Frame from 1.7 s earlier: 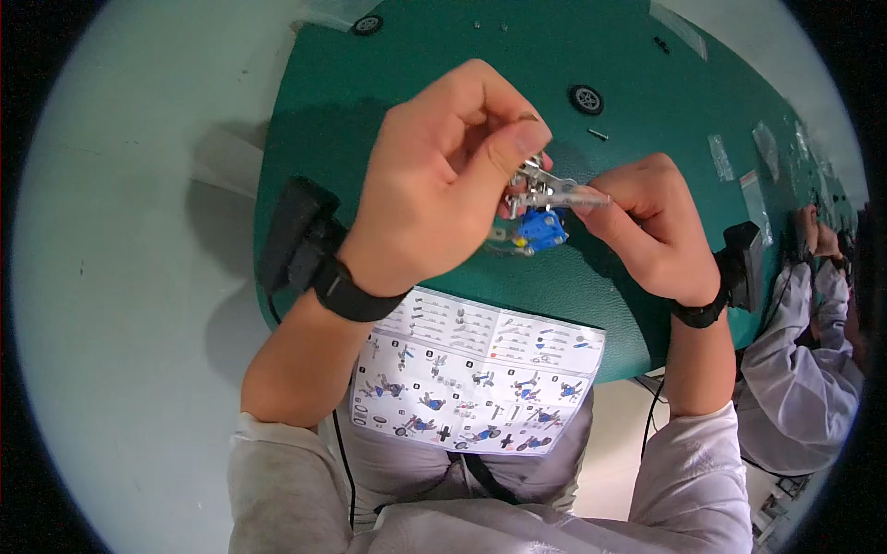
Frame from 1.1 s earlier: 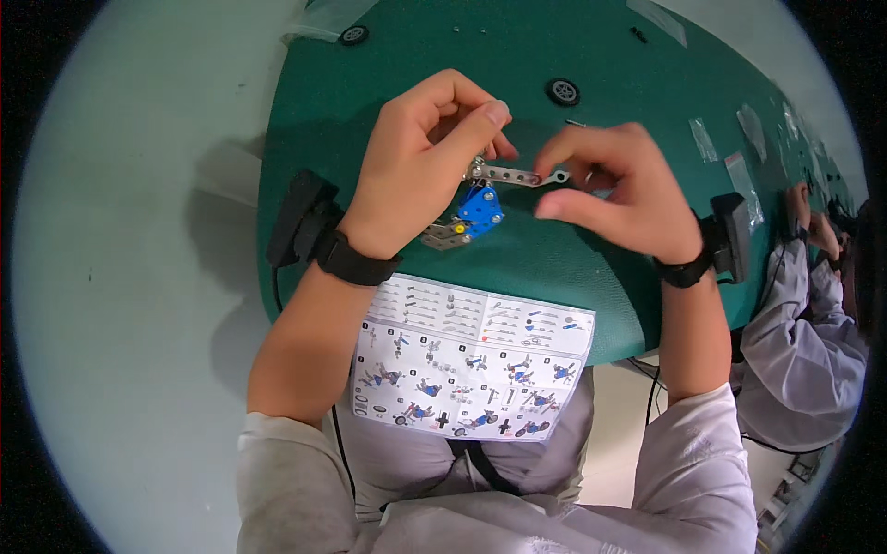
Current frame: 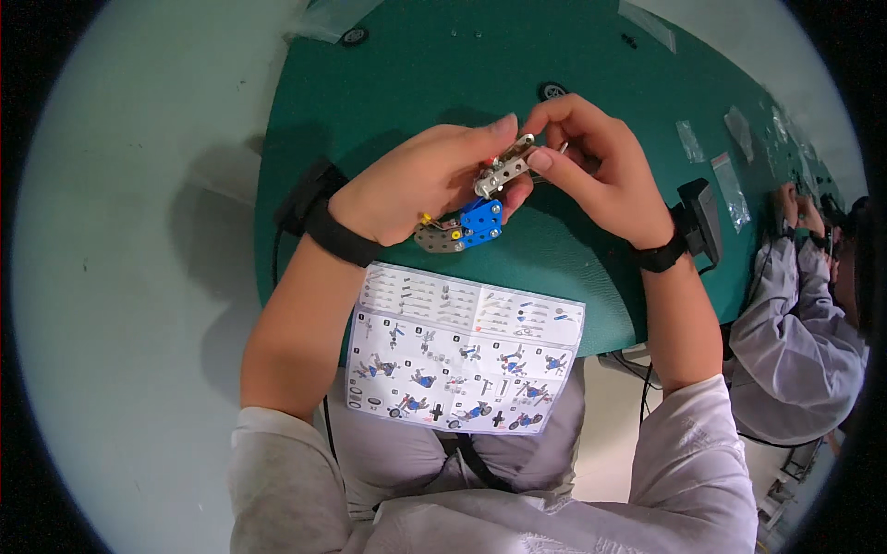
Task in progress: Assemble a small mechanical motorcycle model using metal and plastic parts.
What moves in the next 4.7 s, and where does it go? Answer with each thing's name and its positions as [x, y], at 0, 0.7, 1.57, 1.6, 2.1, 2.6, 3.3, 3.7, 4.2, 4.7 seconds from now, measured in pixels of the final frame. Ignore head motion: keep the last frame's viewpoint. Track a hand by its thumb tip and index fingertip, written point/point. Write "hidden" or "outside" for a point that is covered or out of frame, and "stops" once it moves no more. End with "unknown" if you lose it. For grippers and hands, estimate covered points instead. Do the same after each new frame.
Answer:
metal and blue motorcycle model assembly: [481, 204] [486, 199] [506, 131] [506, 128] [500, 120] [493, 117] [500, 119] [509, 126] [511, 174] [520, 150]
left hand: [515, 135]/[528, 180] [499, 235]/[538, 108] [506, 157]/[507, 121] [506, 152]/[505, 118] [494, 139]/[489, 112] [485, 128]/[485, 101] [488, 144]/[490, 108] [501, 151]/[496, 114] [506, 188]/[504, 146] [480, 153]/[508, 118]
right hand: [533, 155]/[530, 136] [536, 168]/[532, 142] [551, 151]/[558, 133] [549, 152]/[556, 134] [548, 141]/[552, 99] [534, 142]/[539, 101] [540, 146]/[559, 139] [538, 153]/[549, 152] [550, 193]/[545, 188] [589, 171]/[568, 235]

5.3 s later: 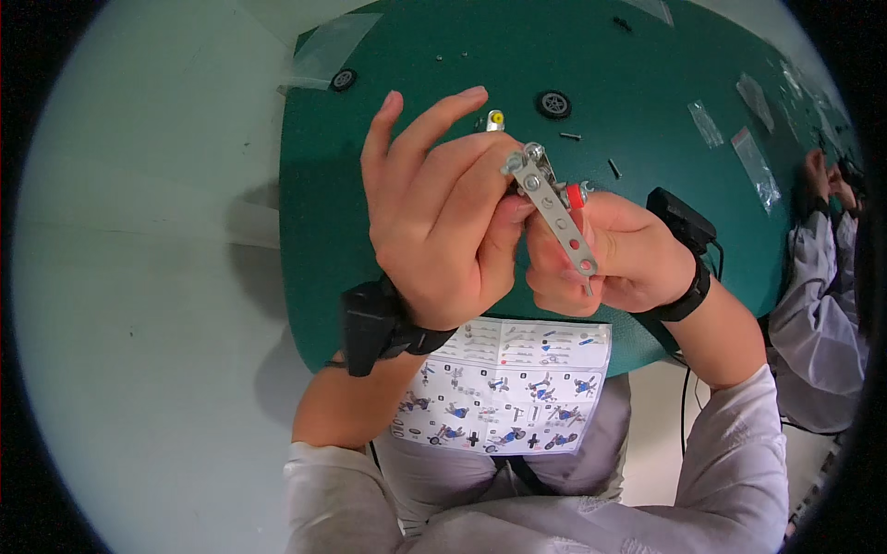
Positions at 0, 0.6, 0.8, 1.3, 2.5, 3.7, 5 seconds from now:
metal and blue motorcycle model assembly: [534, 183] [524, 161] [524, 163] [520, 168] [489, 149] [481, 172] [467, 168]
left hand: [515, 188]/[513, 164] [514, 177]/[504, 160] [514, 178]/[507, 164] [515, 180]/[520, 172] [478, 168]/[483, 144] [484, 170]/[491, 135] [478, 150]/[482, 142]
right hand: [591, 211]/[558, 287] [568, 175]/[578, 262] [573, 185]/[573, 265] [560, 196]/[560, 267] [535, 159]/[536, 208] [523, 156]/[508, 178] [541, 122]/[533, 120]

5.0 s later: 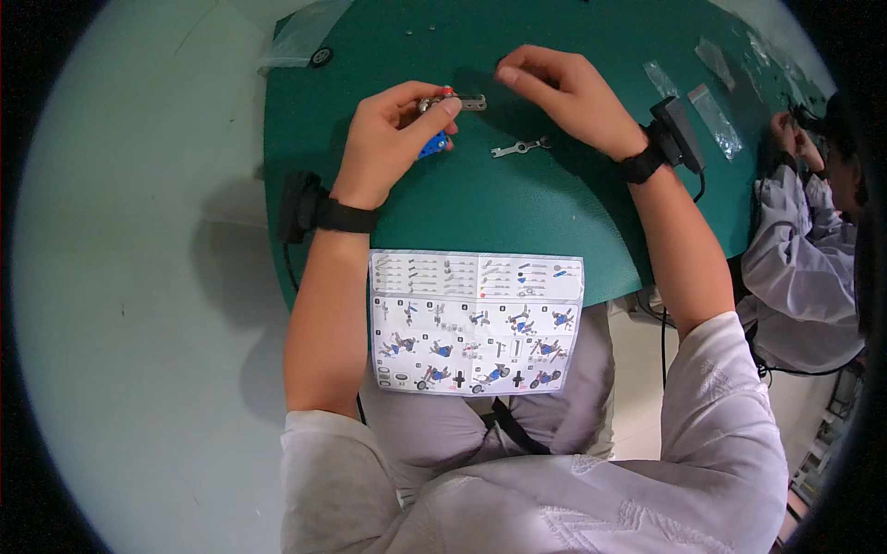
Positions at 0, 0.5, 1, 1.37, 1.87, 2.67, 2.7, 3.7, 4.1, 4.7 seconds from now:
metal and blue motorcycle model assembly: [441, 120] [445, 121] [443, 112] [447, 109] [443, 116] [460, 155] [461, 156] [467, 146] [462, 148] [467, 129]
left hand: [450, 103]/[454, 98] [446, 141]/[444, 78] [437, 122]/[436, 89] [437, 129]/[430, 95] [443, 133]/[443, 107] [447, 176]/[462, 149] [449, 176]/[463, 150] [468, 170]/[465, 138] [462, 178]/[461, 140] [458, 159]/[447, 106]
right hand: [504, 75]/[498, 77] [487, 127]/[481, 103] [484, 130]/[482, 106] [484, 125]/[486, 103] [486, 126]/[474, 131] [521, 156]/[488, 183] [521, 156]/[488, 182] [527, 135]/[489, 163] [518, 137]/[483, 163] [511, 133]/[492, 150]

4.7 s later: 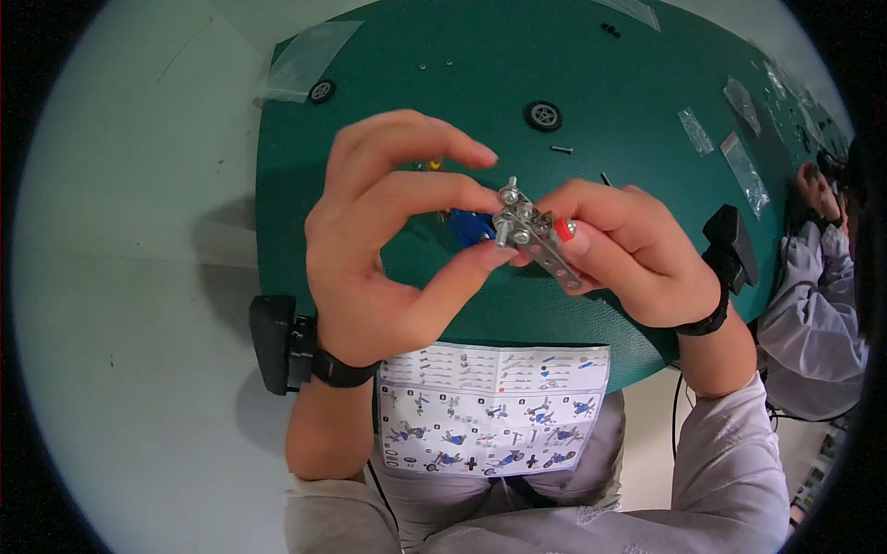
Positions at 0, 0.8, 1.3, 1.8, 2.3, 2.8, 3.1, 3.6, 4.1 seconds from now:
metal and blue motorcycle model assembly: [502, 222] [521, 249] [514, 240] [533, 215] [522, 220] [516, 211] [498, 208] [511, 196] [515, 202]
small metal screwdriver: hidden [598, 277] [596, 253] [595, 231] [595, 227] hidden hidden hidden hidden
left hand: [486, 252]/[479, 194] [525, 240]/[514, 206] [500, 220]/[515, 186] [517, 189]/[509, 176] [498, 166]/[517, 167] [525, 225]/[526, 198] [500, 210]/[494, 169] [500, 201]/[498, 176] [469, 226]/[552, 202]
right hand: [560, 237]/[530, 249] [568, 240]/[542, 290] [550, 227]/[563, 286] [555, 182]/[595, 239] [560, 188]/[604, 240] [550, 197]/[525, 219] [558, 206]/[561, 224] [545, 201]/[567, 217] [558, 209]/[566, 226]

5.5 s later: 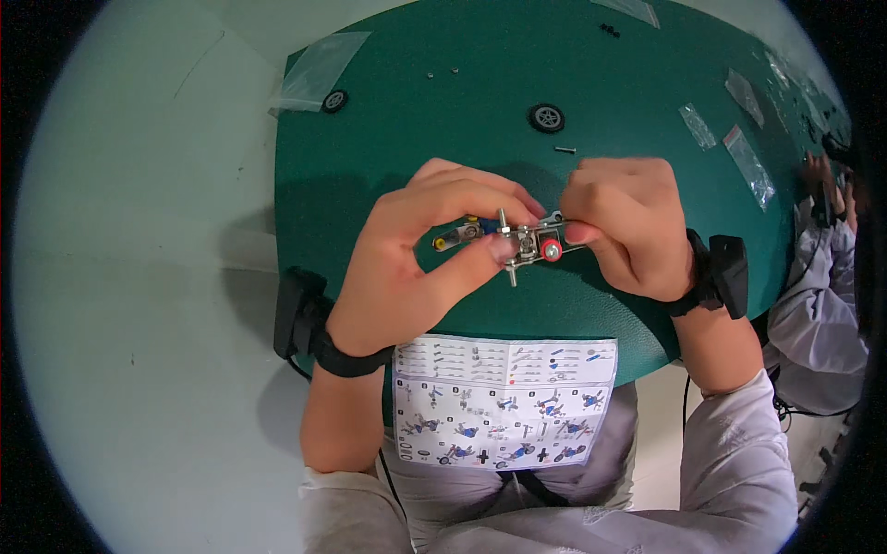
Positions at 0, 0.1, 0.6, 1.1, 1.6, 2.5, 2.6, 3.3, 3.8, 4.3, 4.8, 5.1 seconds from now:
metal and blue motorcycle model assembly: [509, 240] [512, 248] [521, 248] [522, 254] [521, 257] [552, 256] [553, 259] [562, 267] [510, 259] [474, 220] [476, 211] [462, 205]
black wheel with gray hub: [546, 118] [546, 118] [546, 118] [546, 118] [546, 118] [546, 118] [546, 118] [546, 118] [546, 118] [546, 118] [559, 122] [537, 143]
left hand: [491, 256]/[515, 226] [491, 260]/[513, 230] [510, 260]/[537, 251] [508, 263]/[540, 269] [510, 255]/[557, 237] [519, 268]/[560, 270] [518, 271]/[559, 273] [526, 277]/[554, 286] [502, 245]/[536, 272] [464, 202]/[486, 217] [465, 188]/[491, 204] [445, 180]/[477, 193]
right hand: [551, 232]/[574, 219] [553, 235]/[574, 223] [562, 239]/[570, 227] [564, 236]/[562, 229] [561, 228]/[565, 225] [579, 226]/[569, 235] [579, 228]/[569, 237] [601, 217]/[594, 253] [589, 150]/[565, 198] [584, 124]/[581, 97] [553, 128]/[546, 103] [552, 151]/[527, 131]

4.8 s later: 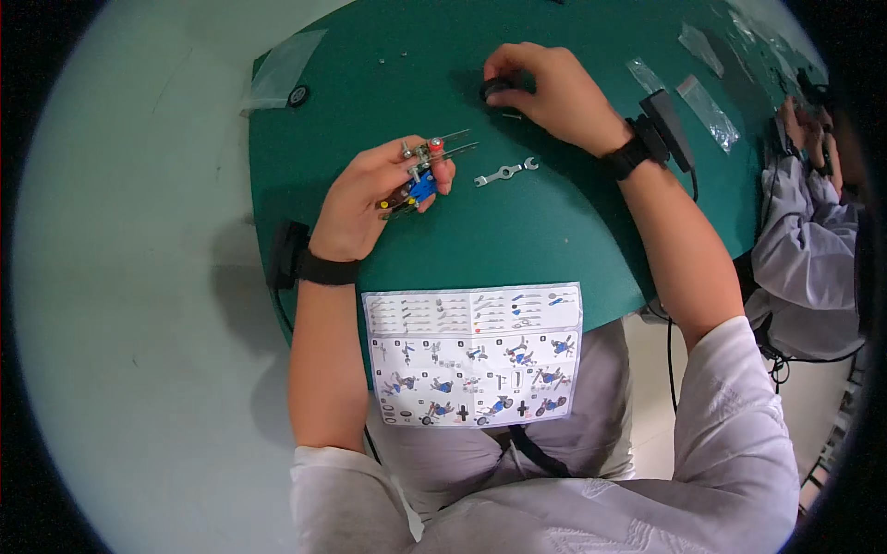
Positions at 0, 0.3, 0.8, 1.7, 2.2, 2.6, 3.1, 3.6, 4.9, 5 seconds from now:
metal and blue motorcycle model assembly: [420, 176] [407, 172] [407, 166] [428, 166] [402, 154] [410, 158] [397, 158] [395, 163] stops
black wheel with gray hub: [496, 90] [463, 106] [447, 123] [459, 113] [448, 120] [446, 129] [432, 135] [401, 120] [422, 125] [423, 126]
long silver bolt: [511, 116] hidden hidden hidden hidden hidden hidden [498, 135] [433, 138] [432, 138]
small metal screwdriver: hidden hidden [559, 63] [559, 65] [550, 69] [547, 68] [550, 62] [562, 64] [532, 64] [531, 61]
left hand: [405, 155]/[436, 169] [388, 151]/[422, 161] [386, 150]/[421, 156] [414, 169]/[450, 128] [432, 148]/[423, 119] [436, 152]/[419, 120] [419, 145]/[410, 126] [403, 131]/[396, 126] [423, 147]/[406, 130] [425, 149]/[407, 131]
right hand: [494, 97]/[484, 75] [481, 113]/[459, 100] [477, 117]/[447, 104] [478, 119]/[459, 89] [471, 128]/[455, 100] [469, 134]/[448, 107] [472, 125]/[450, 98] [512, 138]/[515, 124] [458, 151]/[449, 106] [460, 150]/[445, 93]

